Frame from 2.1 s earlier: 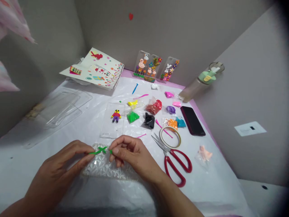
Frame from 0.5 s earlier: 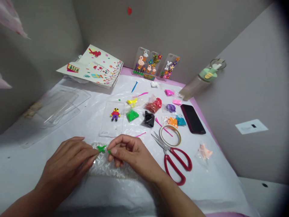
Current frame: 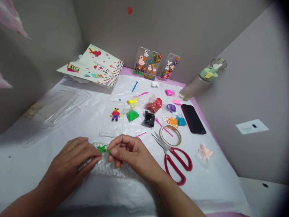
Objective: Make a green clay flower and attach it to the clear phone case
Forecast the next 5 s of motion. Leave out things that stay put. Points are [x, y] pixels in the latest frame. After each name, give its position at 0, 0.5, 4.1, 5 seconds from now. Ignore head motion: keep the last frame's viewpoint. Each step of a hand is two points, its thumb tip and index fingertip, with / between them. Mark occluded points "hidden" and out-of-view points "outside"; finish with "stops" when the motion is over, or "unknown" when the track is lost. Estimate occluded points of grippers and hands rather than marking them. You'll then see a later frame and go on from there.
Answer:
bag of bright red clay: [158, 102] [158, 102] [127, 107] [118, 122]
left hand: [96, 157]/[100, 158] [100, 154]/[103, 144] unknown
right hand: [106, 150]/[109, 151] [107, 151]/[108, 151] [124, 103]/[122, 95] [114, 113]/[113, 117]

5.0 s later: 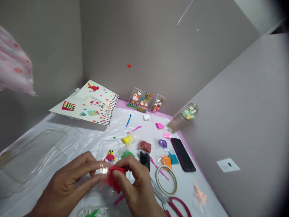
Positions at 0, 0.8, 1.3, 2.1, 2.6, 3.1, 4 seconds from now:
bag of bright red clay: [115, 177] [162, 138] [157, 134] stops
small lump of green clay: hidden hidden hidden hidden [74, 175] outside outside
left hand: [103, 174]/[106, 168] [97, 161]/[99, 164] [102, 162]/[96, 169] [100, 163]/[95, 171] [98, 173]/[85, 181] [84, 211]/[79, 215] [84, 216]/outside
right hand: [113, 170]/[111, 174] [164, 135]/[163, 131] [151, 148]/[147, 143] [109, 192]/[103, 194] [110, 192]/[105, 192] [111, 193]/[105, 195] [111, 192]/[105, 196]

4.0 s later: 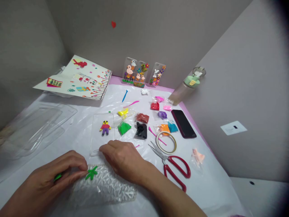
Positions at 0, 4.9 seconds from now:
left hand: [85, 170]/[84, 174] [87, 169]/[90, 169]
right hand: [109, 155]/[104, 157] [109, 151]/[104, 151]

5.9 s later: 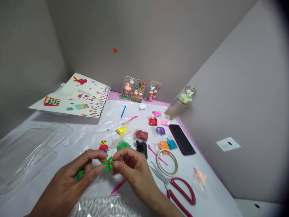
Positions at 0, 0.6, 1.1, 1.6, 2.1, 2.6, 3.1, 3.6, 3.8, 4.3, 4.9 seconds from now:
green clay flower: [109, 164] [108, 165] [109, 164] [109, 166] [109, 164] [110, 163] [108, 170] [107, 168] [108, 166] [108, 172] [108, 166]
left hand: [102, 165]/[102, 158] [103, 162]/[106, 159] [103, 164]/[107, 159] [102, 165]/[105, 166] [106, 166]/[104, 160] [106, 166]/[106, 158] [101, 167]/[109, 164] [101, 165]/[102, 167] [103, 166]/[103, 168] [100, 167]/[111, 163] [102, 165]/[102, 167]
right hand: [106, 169]/[111, 163] [100, 175]/[108, 163] [102, 174]/[110, 164] [107, 172]/[111, 165] [106, 168]/[112, 163] [106, 168]/[112, 162] [105, 173]/[107, 167] [106, 173]/[113, 163] [103, 178]/[112, 161] [105, 175]/[108, 166] [104, 170]/[111, 165]

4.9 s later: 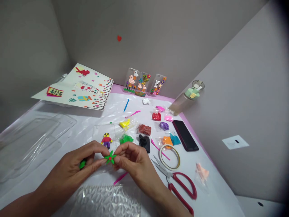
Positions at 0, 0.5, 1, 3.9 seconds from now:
right hand: [107, 162]/[114, 157] [112, 161]/[111, 163] [104, 165]/[112, 153] [106, 163]/[113, 151]

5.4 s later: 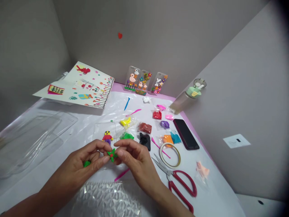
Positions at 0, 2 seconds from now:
right hand: [111, 154]/[112, 150] [108, 161]/[114, 154]

